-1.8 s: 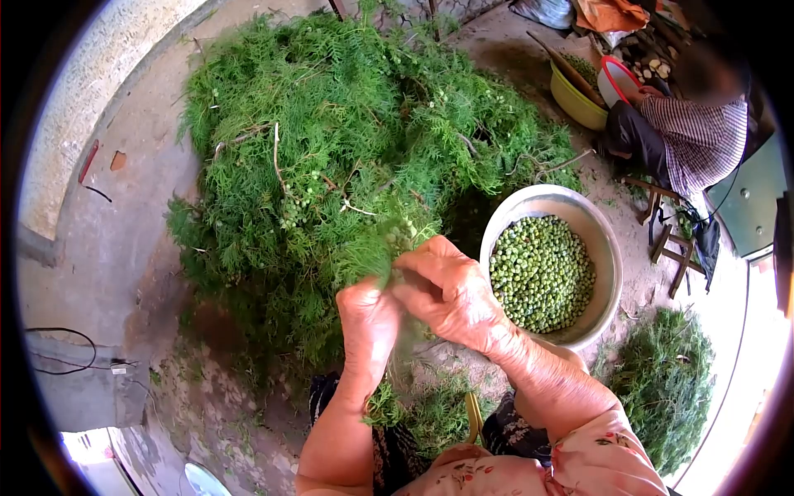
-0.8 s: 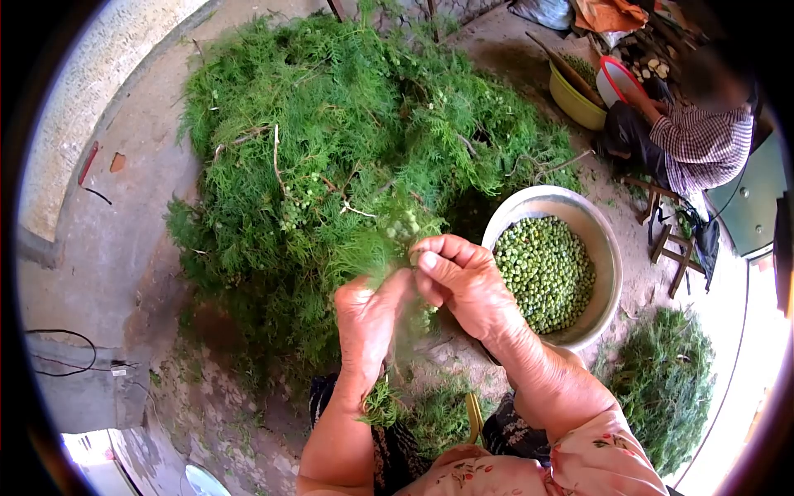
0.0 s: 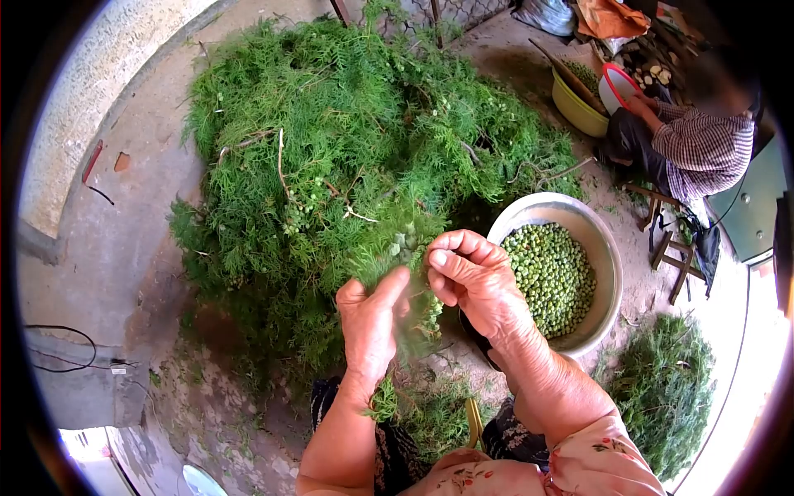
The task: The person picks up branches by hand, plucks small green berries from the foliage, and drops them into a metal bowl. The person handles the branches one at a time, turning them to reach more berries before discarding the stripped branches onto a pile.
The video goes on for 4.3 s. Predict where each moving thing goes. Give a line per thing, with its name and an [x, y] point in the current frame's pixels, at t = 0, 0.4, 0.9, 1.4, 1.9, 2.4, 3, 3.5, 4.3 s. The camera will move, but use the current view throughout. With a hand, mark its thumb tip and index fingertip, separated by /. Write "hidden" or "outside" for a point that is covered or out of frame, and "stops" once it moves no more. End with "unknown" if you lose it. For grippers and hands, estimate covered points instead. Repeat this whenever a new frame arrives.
leafy cypress branch with green berries: [397, 273] [401, 273] [398, 275] [401, 273] [405, 275] [406, 276] [403, 275] [406, 278] [413, 280]
left hand: [400, 271]/[399, 270] [410, 274]/[408, 272] [401, 269]/[401, 269] [410, 273]/[409, 275] [406, 273]/[406, 264] [403, 272]/[403, 265] [417, 275]/[412, 260] [408, 279]/[401, 266] [407, 273]/[403, 267]
right hand: [437, 255]/[431, 246] [417, 275]/[423, 251] [426, 260]/[425, 255] [418, 267]/[415, 255] [429, 261]/[422, 254] [431, 253]/[429, 252] [420, 269]/[425, 253] [432, 249]/[430, 252] [429, 261]/[421, 249]

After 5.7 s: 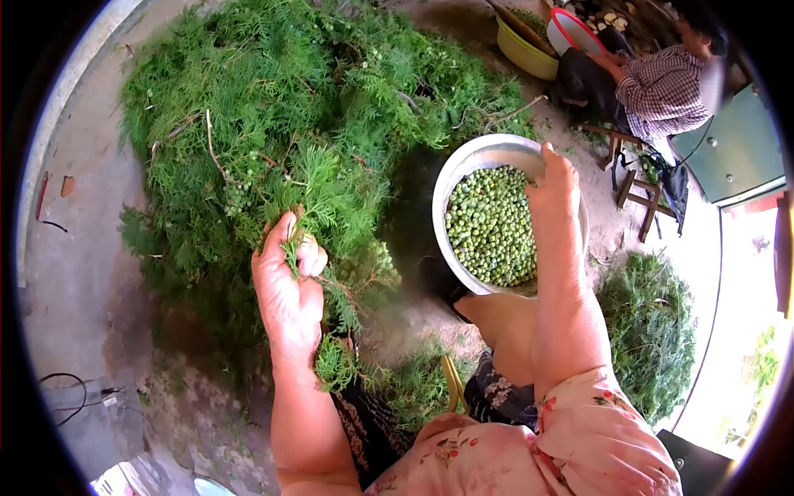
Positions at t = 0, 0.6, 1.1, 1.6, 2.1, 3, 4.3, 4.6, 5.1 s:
leafy cypress branch with green berries: [337, 254] [307, 257] [330, 248] [330, 204] [320, 208] [282, 220] [298, 235] [302, 232] [305, 225]
left hand: [283, 217]/[292, 225] [244, 219]/[260, 234] [275, 243]/[301, 238] [255, 243]/[244, 230] [312, 244]/[312, 228] [292, 230]/[285, 217] [307, 237]/[302, 228] [321, 239]/[319, 230] [305, 228]/[313, 250]
right hand: [539, 150]/[540, 153] [367, 249]/[372, 263] [349, 260]/[345, 263] [364, 200]/[359, 188] [348, 232]/[342, 214] [321, 264]/[321, 250] [332, 241]/[327, 209] [333, 235]/[329, 224] [371, 178]/[365, 181]

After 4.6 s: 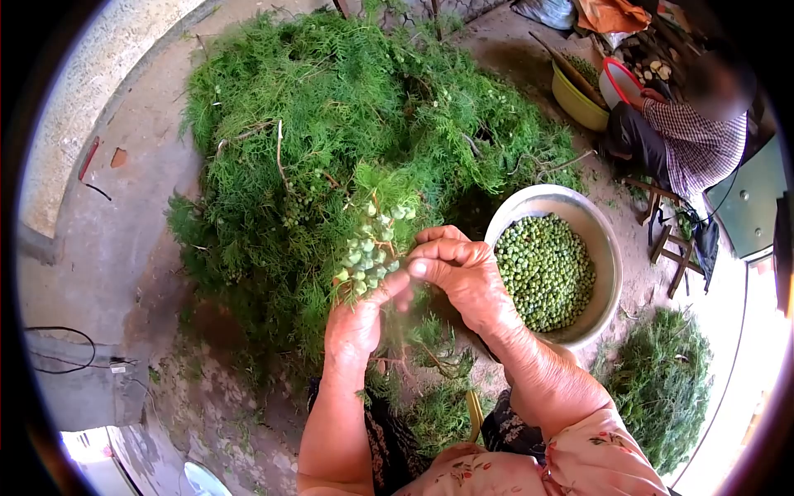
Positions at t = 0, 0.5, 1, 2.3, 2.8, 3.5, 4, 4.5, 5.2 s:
leafy cypress branch with green berries: [385, 260] [386, 255] [399, 256] [390, 253] [383, 252] [383, 256] [393, 261] [396, 256] [395, 248]
left hand: [403, 270]/[399, 261] [386, 257]/[389, 278] [414, 265]/[410, 277] [406, 259]/[407, 256] [387, 252]/[388, 248] [384, 250]/[390, 254] [421, 264]/[416, 271] [427, 271]/[417, 265] [411, 257]/[414, 253]
right hand: [413, 268]/[410, 257] [453, 223]/[446, 225] [419, 249]/[424, 241] [412, 264]/[413, 246] [444, 238]/[439, 235] [424, 278]/[418, 261] [432, 263]/[431, 248] [434, 259]/[428, 259] [426, 261]/[426, 247]

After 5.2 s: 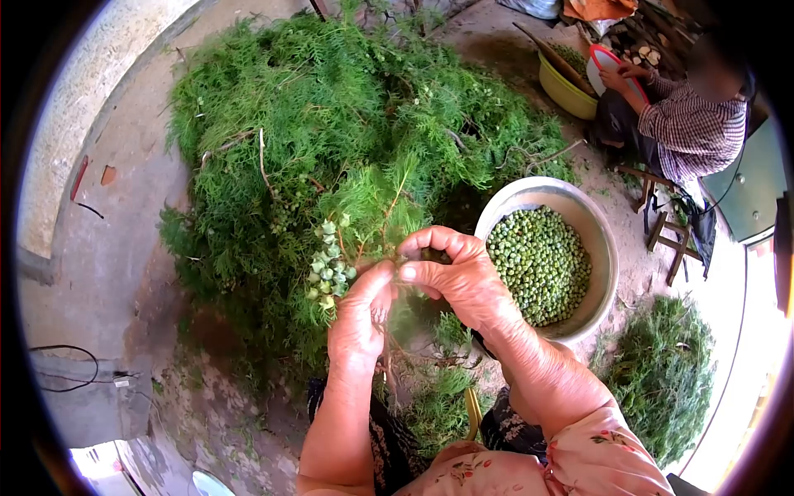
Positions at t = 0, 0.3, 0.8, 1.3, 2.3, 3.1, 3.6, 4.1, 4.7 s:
leafy cypress branch with green berries: [370, 255] [377, 252] [380, 251] [391, 265] [404, 268] [388, 269] stops
left hand: [386, 265]/[390, 260] [384, 270]/[387, 263] [389, 260]/[393, 273] [416, 278]/[404, 270] [418, 283]/[422, 273] [404, 277]/[397, 265] [406, 282]/[401, 279] stops
right hand: [401, 268]/[402, 253] [421, 253]/[416, 252] [417, 251]/[411, 253] [532, 202]/[532, 190] [443, 277]/[436, 261] [407, 282]/[401, 257] [407, 278]/[406, 277] [417, 260]/[407, 250] [403, 273]/[397, 261]

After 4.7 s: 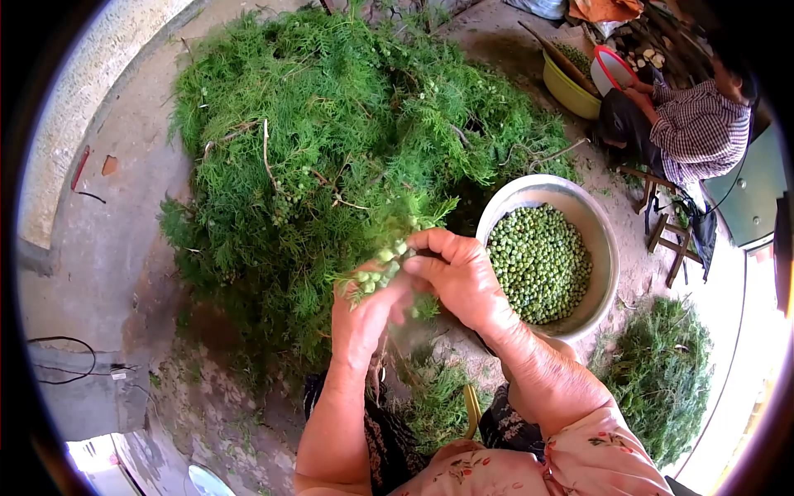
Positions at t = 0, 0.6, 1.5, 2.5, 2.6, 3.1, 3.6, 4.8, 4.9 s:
leafy cypress branch with green berries: [390, 265] [385, 268] [386, 264] [393, 259] [393, 259] [398, 261] [425, 332] [456, 455] [458, 460]
left hand: [407, 273]/[406, 271] [405, 277]/[399, 271] [397, 264]/[399, 267] [405, 264]/[399, 267] [405, 269]/[397, 266] [407, 266]/[407, 270] [425, 334]/[422, 327] [464, 459]/[461, 448] [463, 461]/[460, 451]
right hand: [408, 263]/[403, 251] [406, 263]/[396, 254] [431, 222]/[415, 224] [431, 225]/[426, 225] [414, 247]/[412, 237] [437, 236]/[428, 231] [575, 235]/[567, 221] [488, 444]/[487, 432] [486, 444]/[486, 434]

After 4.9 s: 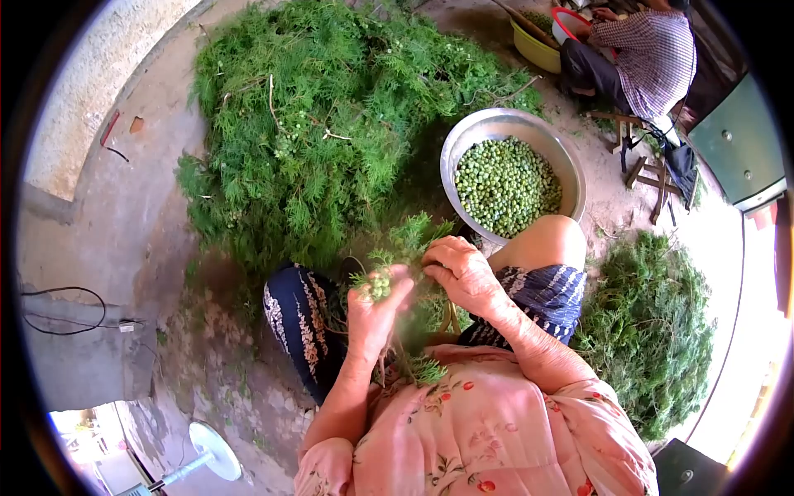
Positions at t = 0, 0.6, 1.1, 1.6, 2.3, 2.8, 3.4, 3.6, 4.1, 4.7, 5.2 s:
leafy cypress branch with green berries: [402, 283] [404, 273] [400, 273] [398, 275] [403, 275] [405, 274] [418, 277] [417, 276] [409, 274] [417, 274] [415, 271]
left hand: [406, 282]/[404, 273] [416, 279]/[409, 270] [422, 279]/[419, 274] [423, 283]/[419, 279] [421, 286]/[419, 279] [429, 293]/[427, 287] [425, 294]/[423, 286] [428, 292]/[424, 285] [419, 283]/[412, 276] stops
right hand: [430, 270]/[429, 259] [437, 276]/[439, 258] [429, 283]/[423, 258] [425, 288]/[424, 266] [455, 246]/[451, 243] [430, 275]/[428, 260] [441, 270]/[435, 267] [440, 259]/[437, 261] [430, 279]/[428, 263] [450, 259]/[447, 256] [468, 240]/[463, 237]

